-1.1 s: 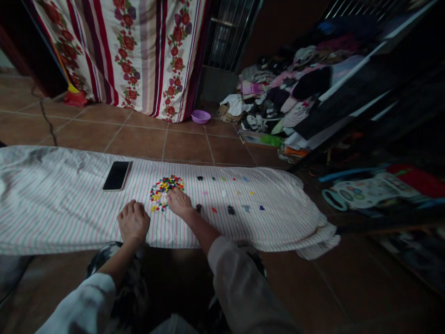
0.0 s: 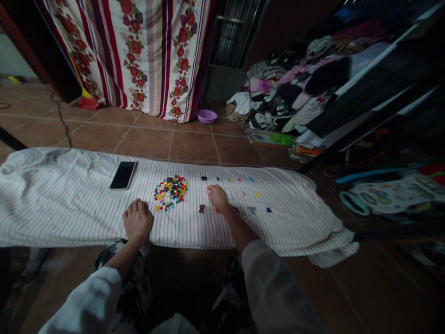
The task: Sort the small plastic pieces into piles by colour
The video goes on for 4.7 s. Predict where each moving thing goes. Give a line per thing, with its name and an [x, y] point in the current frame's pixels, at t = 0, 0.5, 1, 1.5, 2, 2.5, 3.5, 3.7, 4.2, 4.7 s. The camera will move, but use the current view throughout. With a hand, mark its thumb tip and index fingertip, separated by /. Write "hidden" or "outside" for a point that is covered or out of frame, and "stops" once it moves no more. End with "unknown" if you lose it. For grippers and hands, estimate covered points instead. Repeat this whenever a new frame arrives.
small pale yellow plastic piece: hidden hidden hidden hidden hidden [172, 194] [246, 196] stops
right hand: [212, 193]/[206, 190] [209, 194]/[204, 192] [206, 192]/[203, 185] [173, 197]/[171, 198] [169, 195]/[171, 197] [172, 194]/[172, 196] [247, 196]/[247, 200] [246, 197]/[246, 199] [246, 196]/[242, 194] unknown

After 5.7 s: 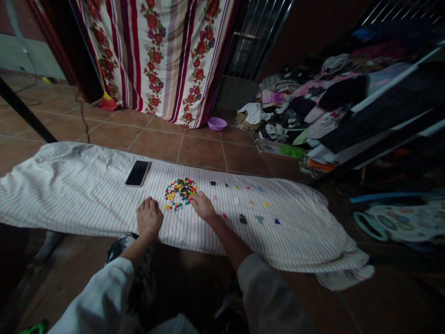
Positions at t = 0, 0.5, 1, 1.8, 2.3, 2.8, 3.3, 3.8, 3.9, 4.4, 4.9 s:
right hand: [192, 200]/[188, 199] [182, 195]/[179, 193] [181, 194]/[179, 192] [227, 189]/[223, 186] [229, 190]/[226, 185] [227, 187]/[225, 184] [227, 186]/[223, 183] [225, 187]/[223, 183] [225, 187]/[224, 184] [224, 188]/[221, 183] [198, 195]/[194, 194]

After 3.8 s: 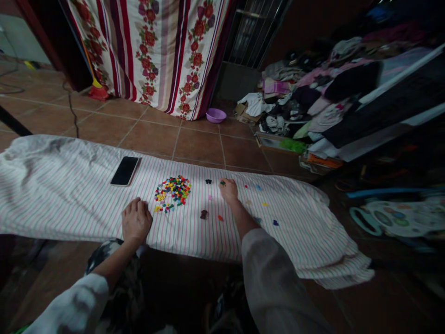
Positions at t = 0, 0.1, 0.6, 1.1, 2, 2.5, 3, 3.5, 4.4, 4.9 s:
small dark grey plastic piece: hidden hidden hidden hidden hidden hidden [180, 179] [186, 188] [243, 213] [239, 219]
right hand: [222, 186]/[220, 182] [221, 186]/[220, 182] [220, 188]/[217, 182] [192, 196]/[187, 195] [182, 197]/[179, 190] [184, 184]/[181, 182] [182, 183]/[179, 182] [186, 193]/[184, 190] [245, 219]/[240, 213] [239, 223]/[234, 216]

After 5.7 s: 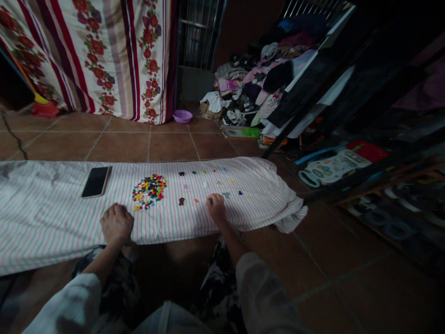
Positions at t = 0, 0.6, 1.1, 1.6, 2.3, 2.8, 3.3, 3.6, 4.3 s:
small orange plastic piece: hidden hidden hidden hidden hidden hidden [169, 186] [191, 193] [195, 199]
right hand: [209, 200]/[207, 201] [207, 200]/[205, 200] [195, 198]/[188, 195] [172, 198]/[164, 198] [153, 191]/[154, 192] [152, 191]/[153, 193] [171, 189]/[168, 187] [193, 195]/[189, 193] [196, 202]/[192, 201]

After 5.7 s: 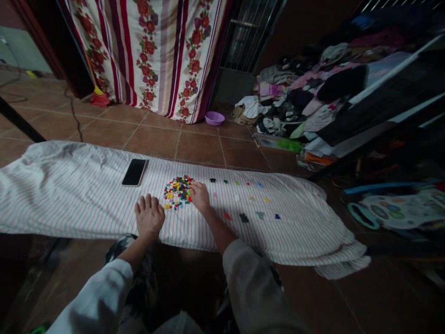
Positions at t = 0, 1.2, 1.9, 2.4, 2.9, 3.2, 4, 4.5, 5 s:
small brown plastic piece: hidden hidden [187, 187] [190, 192] [208, 200] [228, 203] [212, 211] [212, 209] hidden
right hand: [192, 189]/[187, 188] [187, 187]/[184, 188] [190, 189]/[188, 188] [191, 196]/[189, 194] [211, 205]/[209, 202] [231, 207]/[227, 204] [216, 217]/[211, 213] [216, 215]/[211, 212] [195, 203]/[193, 198]

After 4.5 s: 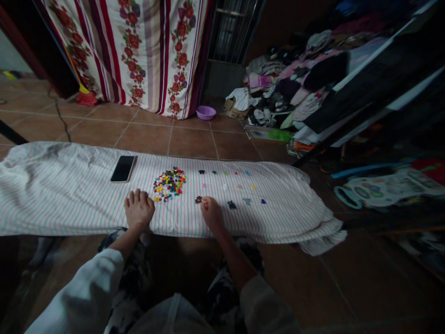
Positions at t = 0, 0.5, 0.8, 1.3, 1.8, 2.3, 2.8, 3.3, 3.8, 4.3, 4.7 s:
small red plastic piece: hidden hidden [184, 190] [189, 188] [226, 177] [239, 173] stops
right hand: [204, 204]/[200, 201] [184, 193]/[182, 190] [182, 192]/[181, 192] [190, 191]/[187, 190] [226, 179]/[223, 178] [241, 177]/[238, 176] [239, 175]/[237, 174] [233, 172]/[230, 170] [189, 186]/[184, 186] [181, 192]/[178, 192] [182, 190]/[180, 190]

